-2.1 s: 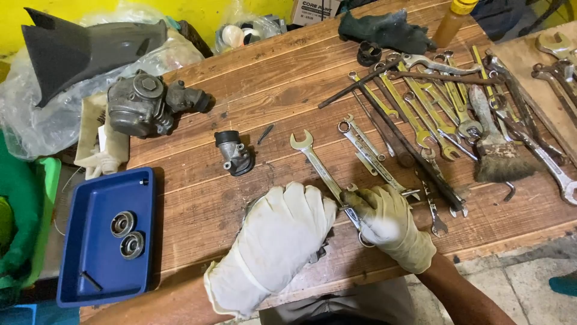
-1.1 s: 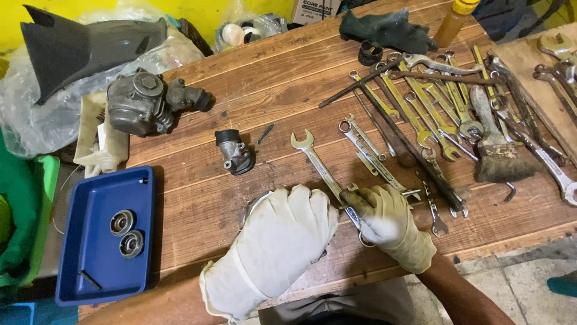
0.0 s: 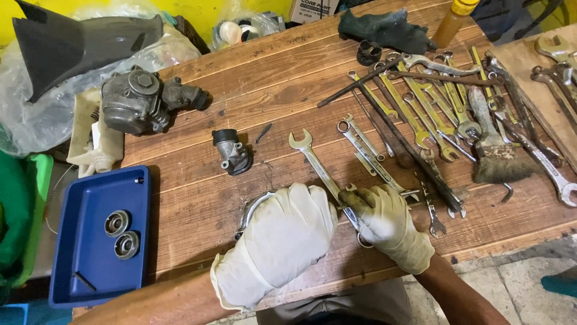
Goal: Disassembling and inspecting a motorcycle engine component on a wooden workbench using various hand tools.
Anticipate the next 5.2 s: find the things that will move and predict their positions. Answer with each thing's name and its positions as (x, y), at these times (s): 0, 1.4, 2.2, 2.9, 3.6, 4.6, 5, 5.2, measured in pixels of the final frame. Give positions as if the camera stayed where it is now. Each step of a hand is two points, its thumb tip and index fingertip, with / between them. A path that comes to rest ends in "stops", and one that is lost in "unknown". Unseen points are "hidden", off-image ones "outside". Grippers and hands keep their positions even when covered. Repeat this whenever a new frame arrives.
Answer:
slim metal wrench: hidden hidden hidden hidden hidden (370, 221) (368, 186) (360, 203)
left hand: (320, 206)/(314, 221) (322, 206)/(314, 219) (282, 215)/(279, 203) (114, 243)/(116, 240) (215, 263)/(216, 217) (279, 291)/(238, 209) (312, 275)/(243, 221) (309, 277)/(243, 217)
right hand: (356, 205)/(343, 192) (352, 204)/(343, 192) (370, 202)/(344, 190) (368, 196)/(341, 189) (372, 197)/(343, 188) (345, 218)/(319, 215) (344, 192)/(318, 185) (347, 205)/(326, 178)

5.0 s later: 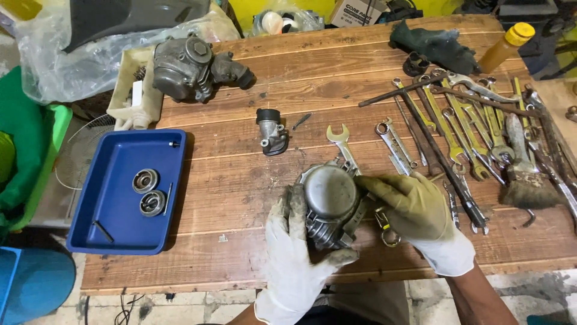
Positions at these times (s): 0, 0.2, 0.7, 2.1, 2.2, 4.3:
finned cylinder head with round silver cover: (332, 204) (334, 205) (330, 204) (315, 187) stops
slim metal wrench: (410, 188) (402, 201) hidden (387, 233) (384, 242) hidden
left hand: (354, 259)/(294, 196) (353, 259)/(295, 192) (316, 259)/(349, 173) (335, 208)/(314, 157) (335, 209)/(314, 156) (328, 208)/(329, 203)
right hand: (381, 191)/(362, 178) (386, 202)/(373, 172) (486, 230)/(475, 234) (440, 291)/(429, 263) (443, 292)/(419, 266) unknown

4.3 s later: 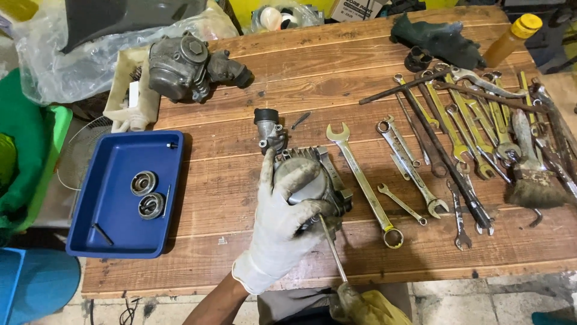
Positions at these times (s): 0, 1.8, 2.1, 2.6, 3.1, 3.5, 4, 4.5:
slim metal wrench: hidden hidden hidden hidden (360, 231) (369, 205) (343, 177) (354, 157)
left hand: (325, 212)/(326, 207) (333, 206)/(319, 169) (332, 202)/(317, 167) (333, 201)/(320, 170) (329, 204)/(327, 172) (333, 208)/(329, 169) (328, 199)/(330, 171) (336, 215)/(337, 189)

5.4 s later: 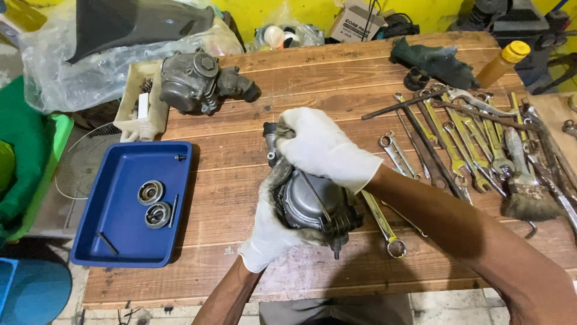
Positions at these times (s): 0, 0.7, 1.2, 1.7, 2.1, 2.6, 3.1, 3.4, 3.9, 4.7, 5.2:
finned cylinder head with round silver cover: (317, 204) (322, 202) (321, 204) (321, 203) (321, 206) (323, 204) (321, 204) (322, 204) (319, 207) (322, 203) (332, 205)
slim metal wrench: (309, 185) (299, 242) (368, 274) (374, 197) (311, 188) (317, 261) (375, 268) (385, 214) (317, 187) (354, 267) (394, 245)
left hand: (318, 240)/(278, 168) (306, 190)/(294, 153) (321, 239)/(312, 181) (317, 243)/(297, 166) (322, 240)/(290, 167) (323, 239)/(304, 168) (318, 243)/(299, 169) (319, 244)/(302, 170) (317, 240)/(289, 173) (318, 239)/(301, 166) (331, 243)/(312, 177)
right hand: (279, 146)/(278, 139) (246, 317)/(244, 314) outside/(396, 322) (411, 178)/(406, 158) (281, 146)/(268, 137) (305, 313)/(291, 305) outside/(421, 283) (435, 208)/(421, 190) (287, 153)/(278, 159) outside/(367, 321) (430, 258)/(412, 248)

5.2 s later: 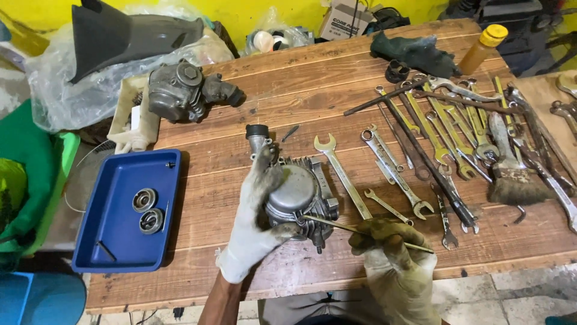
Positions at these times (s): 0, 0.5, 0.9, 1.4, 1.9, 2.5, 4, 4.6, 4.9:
slim metal wrench: (361, 232) (365, 233) (417, 215) (401, 212) (400, 214) (397, 211) (394, 208) stops
left hand: (297, 233)/(276, 171) (304, 223)/(313, 207) (300, 225)/(312, 207) (308, 219)/(306, 210) (313, 222)/(306, 211) (314, 226)/(317, 199) (315, 228)/(309, 208) (307, 229)/(309, 209) (304, 223)/(304, 220)
right hand: (393, 243)/(379, 234) (395, 235)/(387, 240) (437, 224)/(427, 224) (406, 215)/(394, 212) (398, 211)/(386, 209) (398, 213)/(394, 208) (399, 210)/(392, 207) (402, 210)/(395, 206) (398, 207)/(392, 205)

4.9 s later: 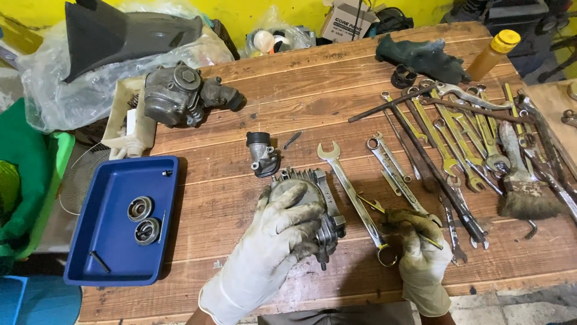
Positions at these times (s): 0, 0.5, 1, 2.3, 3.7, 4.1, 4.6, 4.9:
short dark bolt: hidden hidden hidden hidden (168, 210) (161, 209) (152, 208) (152, 208)
left hand: (309, 245)/(309, 241) (307, 245)/(311, 238) (306, 245)/(314, 240) (303, 248)/(324, 226) (163, 211)/(166, 204) (143, 204)/(147, 202) (257, 233)/(243, 181) (313, 241)/(287, 166)

